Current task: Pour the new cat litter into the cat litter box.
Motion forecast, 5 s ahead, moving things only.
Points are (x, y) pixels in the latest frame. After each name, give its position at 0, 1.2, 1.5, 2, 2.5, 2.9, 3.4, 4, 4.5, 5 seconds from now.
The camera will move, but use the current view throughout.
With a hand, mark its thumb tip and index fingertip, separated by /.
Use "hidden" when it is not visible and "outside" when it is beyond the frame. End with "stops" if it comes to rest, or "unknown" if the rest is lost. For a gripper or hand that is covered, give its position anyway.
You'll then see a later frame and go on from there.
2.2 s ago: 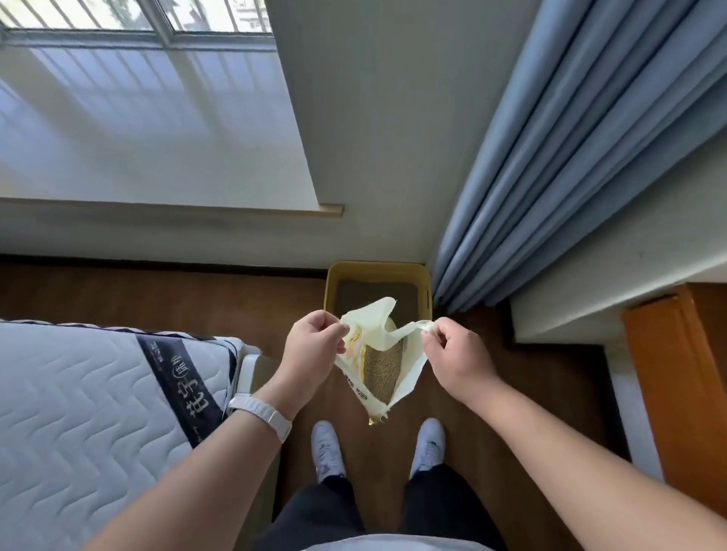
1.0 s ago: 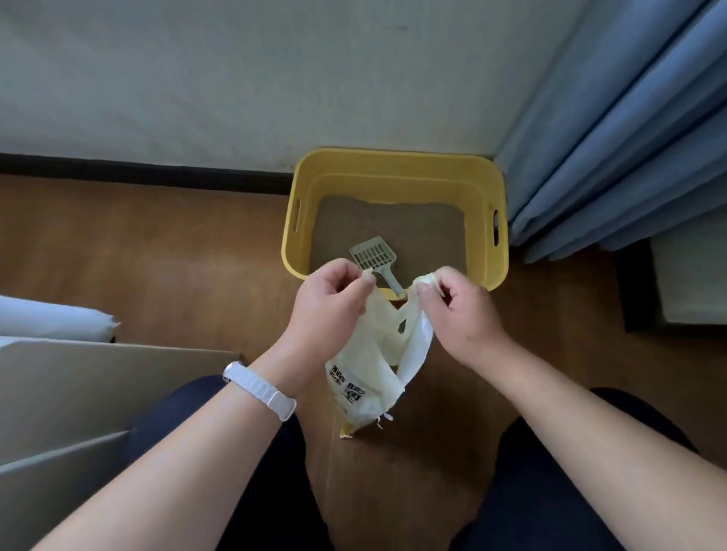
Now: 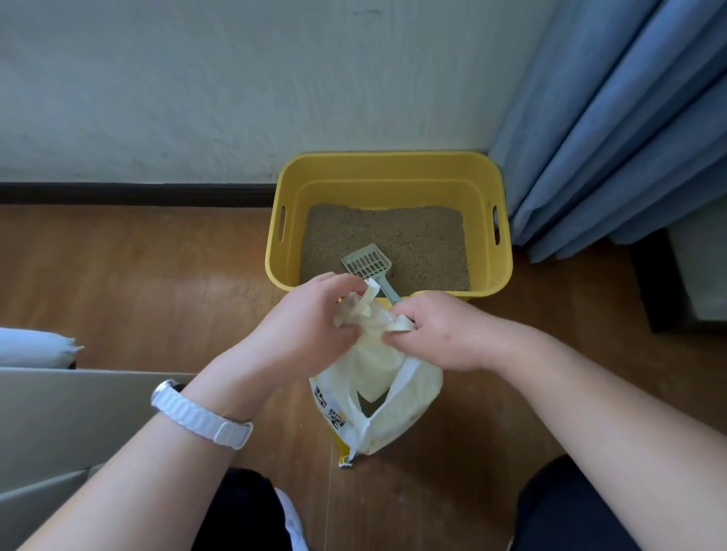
cream and yellow cat litter bag: (375, 381) (352, 397) (341, 398) (290, 410) (318, 380) (371, 350) (384, 405) (364, 376) (348, 331) (384, 301)
left hand: (361, 321)/(370, 283) (354, 329)/(344, 328) (346, 326)/(343, 328) (312, 353)/(316, 355) (268, 303)/(278, 281) (420, 337)/(388, 272) (402, 332)/(388, 317) (366, 290)/(360, 275) (330, 272)/(326, 251) (390, 257)/(367, 245)
right hand: (379, 333)/(399, 347) (359, 326)/(365, 324) (375, 376)/(357, 335) (341, 366)/(335, 351) (347, 355)/(381, 369) (373, 325)/(420, 349) (387, 322)/(422, 327) (392, 348)/(389, 307) (391, 304)/(402, 304) (406, 293)/(424, 303)

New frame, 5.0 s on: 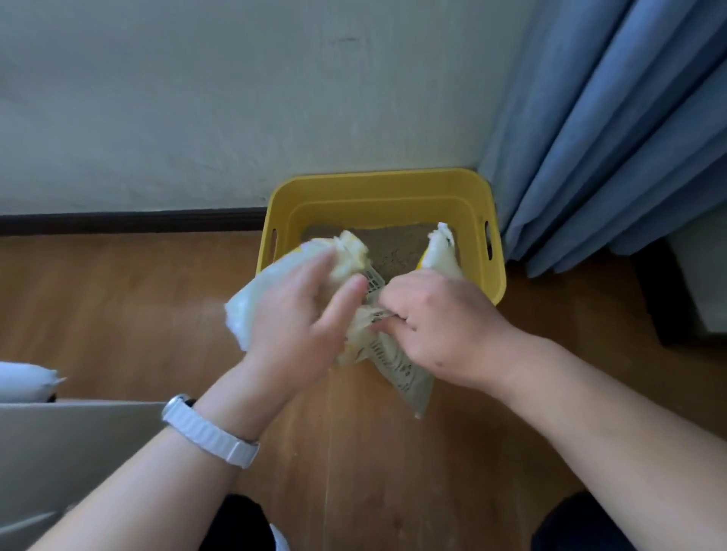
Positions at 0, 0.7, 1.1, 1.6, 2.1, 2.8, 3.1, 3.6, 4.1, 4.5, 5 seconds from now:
cream and yellow cat litter bag: (361, 324) (369, 332) (372, 338) (338, 293) (376, 307) (364, 267) (370, 261) (404, 233) (448, 216) (476, 219) (474, 195)
left hand: (363, 278)/(345, 266) (387, 314)/(379, 301) (381, 313)/(376, 295) (342, 273)/(354, 250) (431, 340)/(403, 265) (340, 206)/(324, 186) (335, 198)/(319, 178) (355, 169)/(333, 156) (442, 200)/(394, 139) (448, 204)/(434, 174) (440, 179)/(426, 175)
right hand: (384, 315)/(402, 325) (393, 301)/(410, 266) (407, 306)/(402, 270) (376, 313)/(379, 328) (391, 293)/(415, 300) (380, 339)/(406, 261) (390, 325)/(402, 281) (459, 256)/(465, 243) (506, 220)/(529, 230) (546, 199)/(556, 202) (546, 158)/(559, 163)

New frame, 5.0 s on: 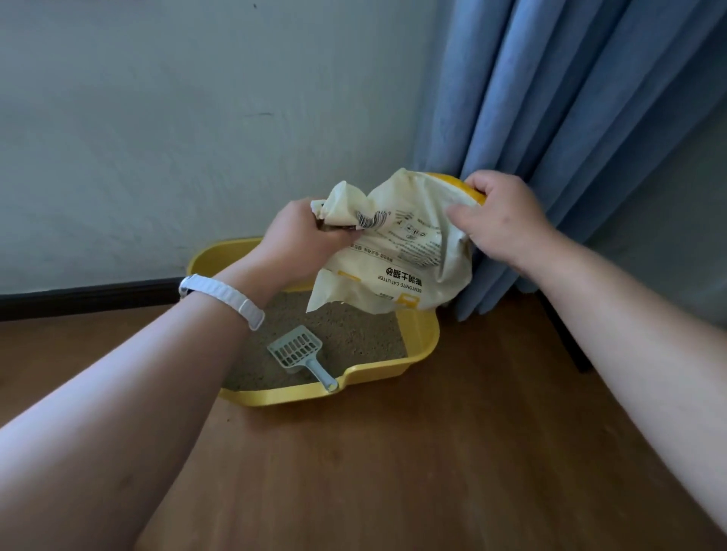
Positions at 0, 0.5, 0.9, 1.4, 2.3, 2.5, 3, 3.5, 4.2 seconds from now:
cream and yellow cat litter bag: (395, 242) (417, 241) (422, 237) (439, 238) (442, 235) (440, 235) (430, 233) (405, 237) (409, 240)
left hand: (362, 229)/(349, 227) (389, 231)/(380, 236) (390, 234)/(385, 231) (402, 243)/(395, 237) (405, 247)/(392, 236) (405, 248)/(390, 236) (392, 247)/(379, 236) (368, 254)/(359, 242) (373, 265)/(365, 252)
right hand: (450, 206)/(461, 210) (466, 197)/(472, 203) (478, 197)/(484, 205) (491, 196)/(494, 204) (482, 187)/(480, 189) (481, 184)/(476, 185) (456, 174)/(449, 173) (431, 176)/(423, 174) (441, 176)/(431, 174)

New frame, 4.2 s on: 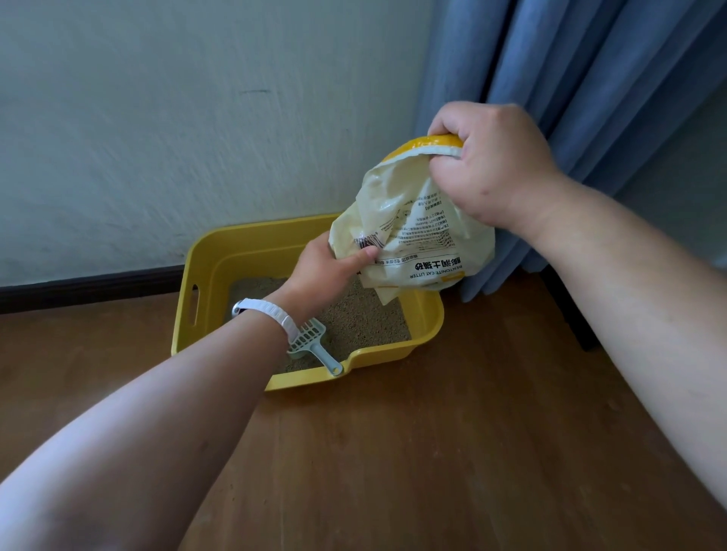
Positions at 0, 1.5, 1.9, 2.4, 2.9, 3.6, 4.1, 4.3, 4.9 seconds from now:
cream and yellow cat litter bag: (413, 219) (448, 215) (464, 207) (417, 204) (437, 218) (505, 264) (506, 275) (512, 277) (507, 289)
left hand: (376, 247)/(368, 234) (408, 240)/(395, 229) (419, 228)/(409, 218) (375, 217)/(368, 205) (391, 222)/(387, 214) (447, 232)/(441, 222) (453, 209)/(437, 203) (435, 208)/(433, 205) (426, 194)/(427, 201)
right hand: (446, 150)/(435, 149) (493, 141)/(480, 138) (524, 137)/(511, 131) (472, 135)/(462, 132) (513, 154)/(511, 153) (529, 237)/(541, 220) (515, 229)/(533, 240) (538, 241)/(550, 250) (585, 259)/(587, 251)

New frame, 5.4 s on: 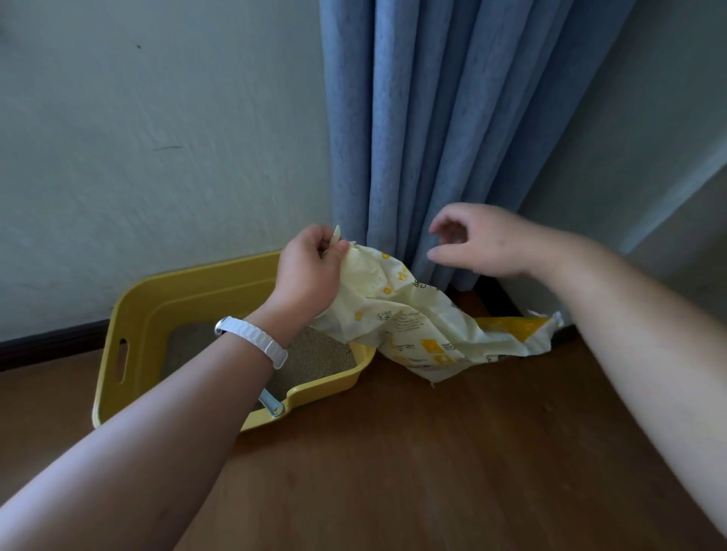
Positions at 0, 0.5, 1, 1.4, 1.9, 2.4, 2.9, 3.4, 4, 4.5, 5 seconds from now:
cream and yellow cat litter bag: (415, 318) (387, 324) (423, 322) (444, 318) (509, 303) (523, 290) (518, 294) (512, 215) (82, 73) outside outside
left hand: (341, 236)/(342, 243) (343, 249)/(341, 251) (344, 304)/(345, 282) (333, 272)/(333, 284) (419, 230)/(415, 234) (455, 213)/(449, 219) (455, 247)/(460, 253) (401, 136)/(400, 149) outside outside outside
right hand: (425, 252)/(425, 230) (352, 265)/(368, 274) (403, 247)/(415, 262) (432, 235)/(449, 248) (542, 225)/(542, 234) (517, 263)/(555, 201) (528, 248)/(525, 248) (542, 114)/(557, 133) outside outside outside

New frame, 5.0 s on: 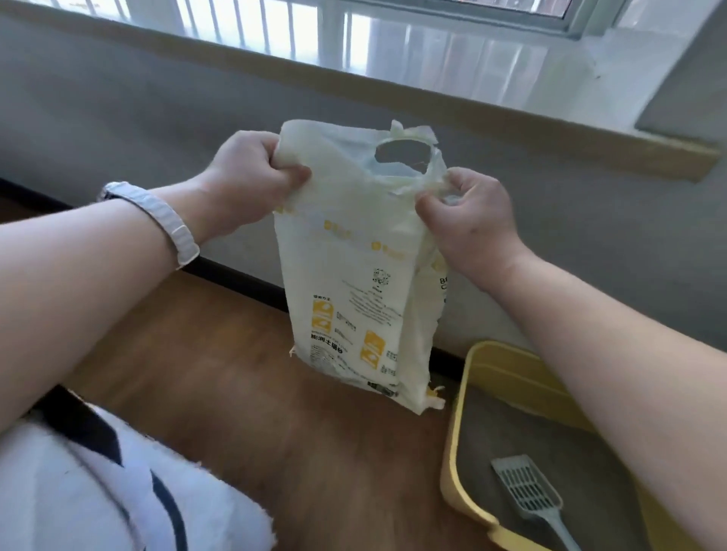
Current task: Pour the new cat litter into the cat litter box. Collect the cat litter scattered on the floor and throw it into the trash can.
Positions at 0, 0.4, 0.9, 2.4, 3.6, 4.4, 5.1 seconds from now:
cream and yellow cat litter bag: (360, 264) (340, 276) (368, 285) (554, 394) (554, 394) hidden hidden
left hand: (304, 168)/(304, 175) (302, 222)/(295, 222) (340, 234)/(321, 207) outside/(620, 498) outside outside outside
right hand: (424, 196)/(431, 209) (391, 244)/(387, 249) (407, 266)/(418, 256) outside/(684, 515) outside outside outside

